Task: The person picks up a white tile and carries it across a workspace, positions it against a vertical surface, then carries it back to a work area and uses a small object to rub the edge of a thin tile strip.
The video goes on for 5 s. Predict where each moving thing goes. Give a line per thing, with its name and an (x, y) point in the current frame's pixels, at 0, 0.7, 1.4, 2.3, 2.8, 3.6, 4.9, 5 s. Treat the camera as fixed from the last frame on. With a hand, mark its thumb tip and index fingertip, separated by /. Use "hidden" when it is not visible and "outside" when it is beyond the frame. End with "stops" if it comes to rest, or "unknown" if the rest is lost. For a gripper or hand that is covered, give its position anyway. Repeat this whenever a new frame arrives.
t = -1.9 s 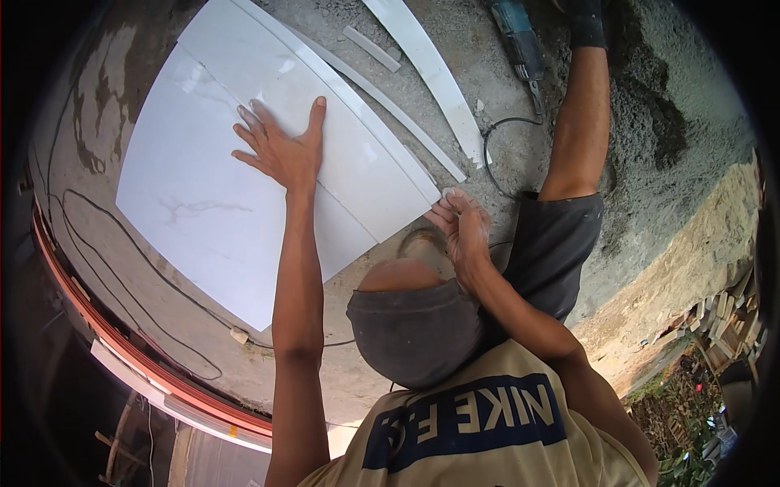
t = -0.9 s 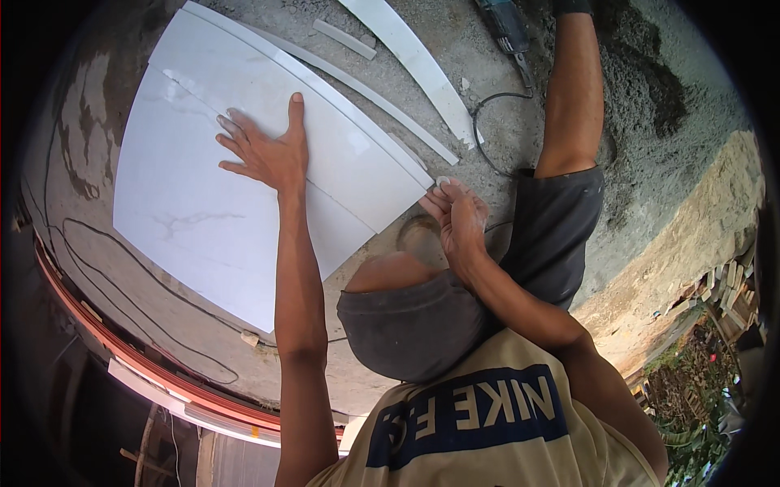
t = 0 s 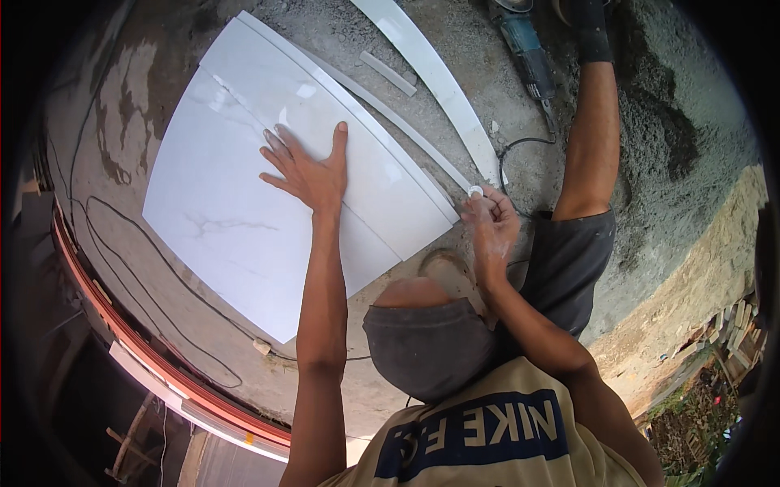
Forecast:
small round coin-like disc: (475, 192) (409, 168) (416, 161) (471, 175) (455, 175) (450, 198) (450, 215) (450, 215)
left hand: (345, 129)/(274, 131) (343, 132)/(292, 133) (343, 132)/(292, 132) (324, 191)/(296, 178) (343, 204)/(320, 181) (389, 182)/(333, 173) stops
right hand: (476, 195)/(478, 189) (415, 174)/(415, 161) (423, 167)/(423, 154) (470, 179)/(472, 172) (455, 180)/(457, 174) (453, 208)/(453, 194) (452, 219)/(453, 212) (452, 218)/(452, 212)

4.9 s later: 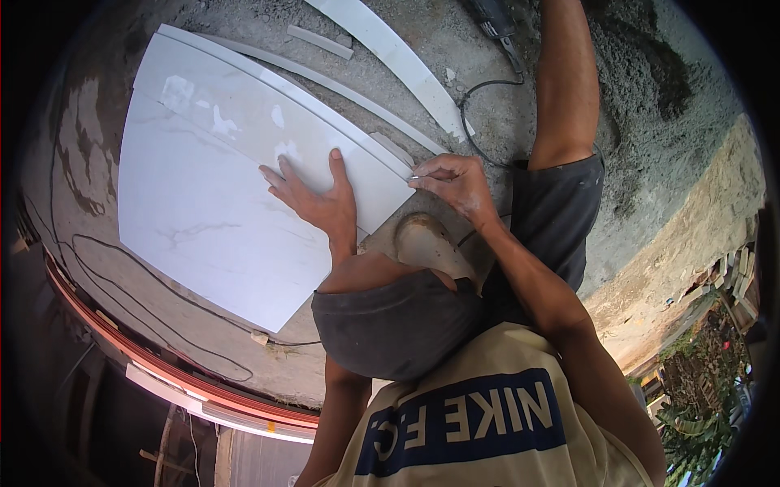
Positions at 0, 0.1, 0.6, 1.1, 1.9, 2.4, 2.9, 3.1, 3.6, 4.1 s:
small round coin-like disc: (414, 178) (415, 178) (415, 178) (413, 178) (412, 174) (412, 176) (413, 175) (420, 152) (322, 64) (234, 49)
right hand: (417, 182)/(418, 174) (417, 181)/(417, 174) (416, 182)/(417, 175) (415, 182)/(418, 173) (414, 179)/(418, 171) (415, 179)/(418, 175) (417, 180)/(419, 171) (421, 159)/(424, 151) (326, 72)/(327, 58) (241, 46)/(243, 39)

